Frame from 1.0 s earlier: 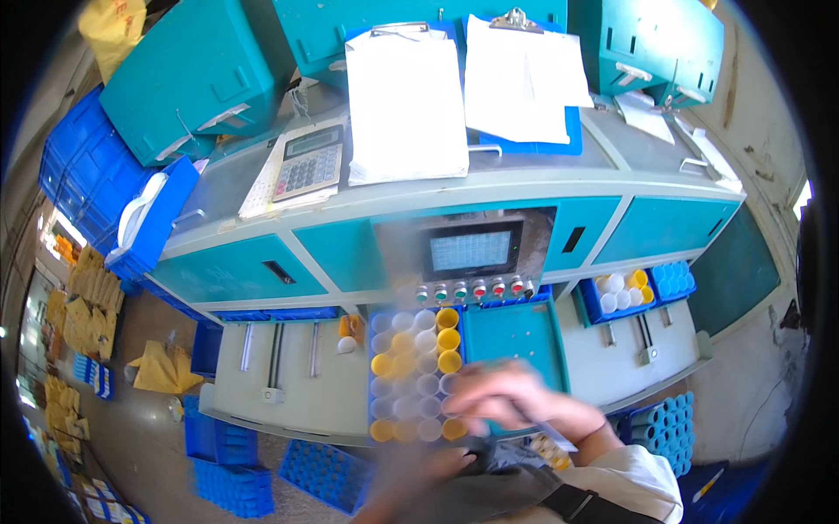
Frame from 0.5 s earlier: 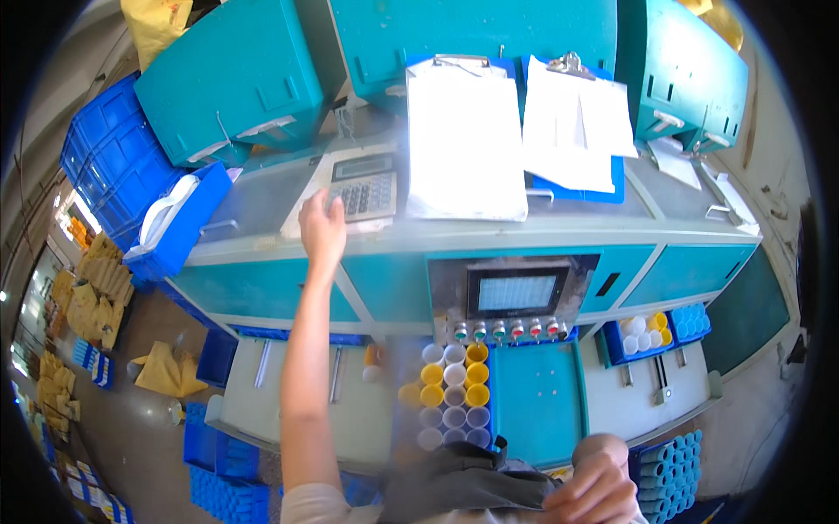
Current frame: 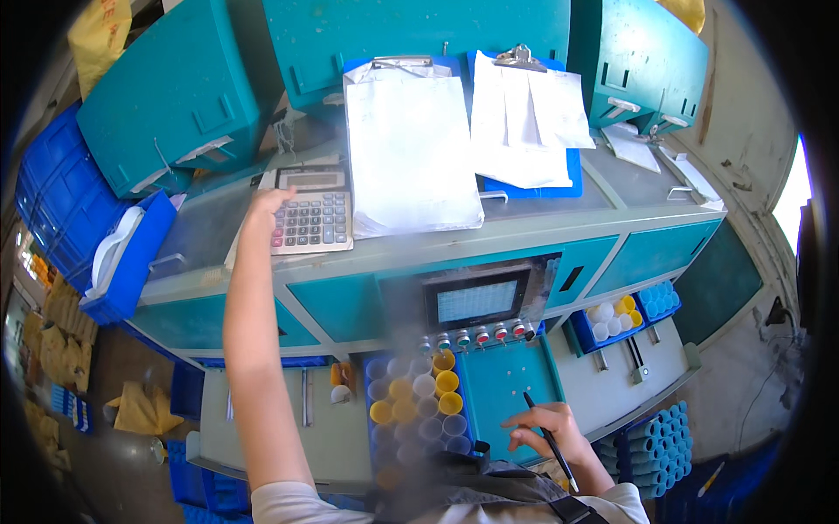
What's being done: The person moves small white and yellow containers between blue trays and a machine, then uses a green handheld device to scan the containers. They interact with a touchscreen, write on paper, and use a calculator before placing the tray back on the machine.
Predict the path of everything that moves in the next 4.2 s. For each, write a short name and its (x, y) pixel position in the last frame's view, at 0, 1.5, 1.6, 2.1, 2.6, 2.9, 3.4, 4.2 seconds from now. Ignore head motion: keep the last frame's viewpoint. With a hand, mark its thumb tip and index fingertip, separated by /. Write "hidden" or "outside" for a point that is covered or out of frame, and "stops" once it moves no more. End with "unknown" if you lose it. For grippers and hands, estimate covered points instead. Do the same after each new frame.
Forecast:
silver desktop calculator: (312, 210) (453, 401) (453, 400) (449, 397) (442, 398) (441, 402) (442, 404) (450, 394)
black pen: (551, 441) (508, 424) (507, 426) (515, 429) (523, 441) (513, 440) (516, 440) (508, 433)
left hand: (294, 188)/(290, 192) (449, 449)/(399, 408) (445, 447)/(396, 406) (461, 444)/(398, 400) (448, 447)/(386, 401) (447, 442)/(390, 402) (447, 445)/(388, 404) (460, 435)/(409, 403)
right hand: (511, 437)/(509, 427) (476, 423)/(485, 379) (476, 425)/(487, 381) (488, 428)/(490, 379) (497, 446)/(489, 380) (487, 447)/(485, 378) (484, 447)/(485, 377) (476, 422)/(492, 379)

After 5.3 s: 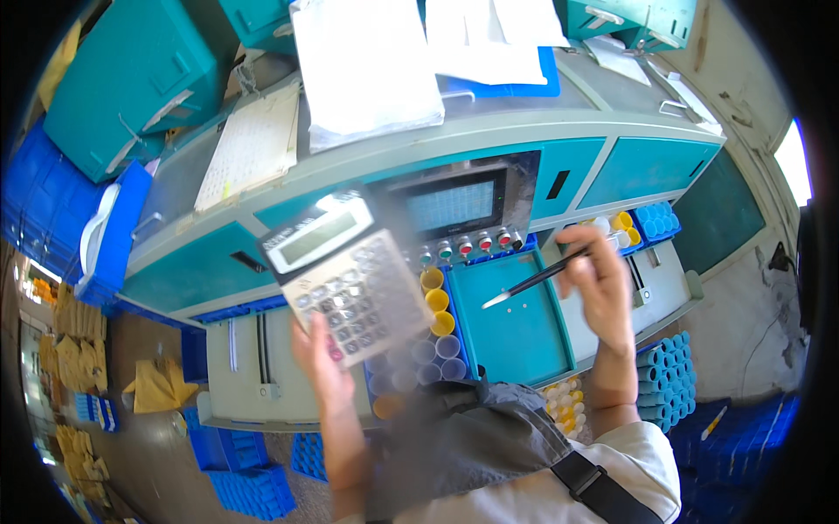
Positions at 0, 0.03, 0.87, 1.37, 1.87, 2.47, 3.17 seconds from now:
silver desktop calculator: (346, 278) (337, 266) (233, 162) (242, 151) stops
black pen: (540, 276) (560, 268) (773, 307) hidden hidden hidden hidden
blue clipboard with thick paper stack: (366, 65) (366, 65) (366, 65) (366, 65) (366, 64) (208, 188) (225, 409)
blue clipboard with loose paper slips: (492, 37) (492, 37) (492, 37) (492, 37) (492, 37) (502, 18) (483, 50)
left hand: (319, 314)/(313, 296) (299, 303)/(298, 287) (207, 183)/(197, 191) (268, 128)/(249, 117) (316, 73)/(311, 86) (157, 277)/(167, 275) (230, 472)/(233, 464)
right hand: (564, 262)/(551, 232) (591, 258)/(581, 229) unknown

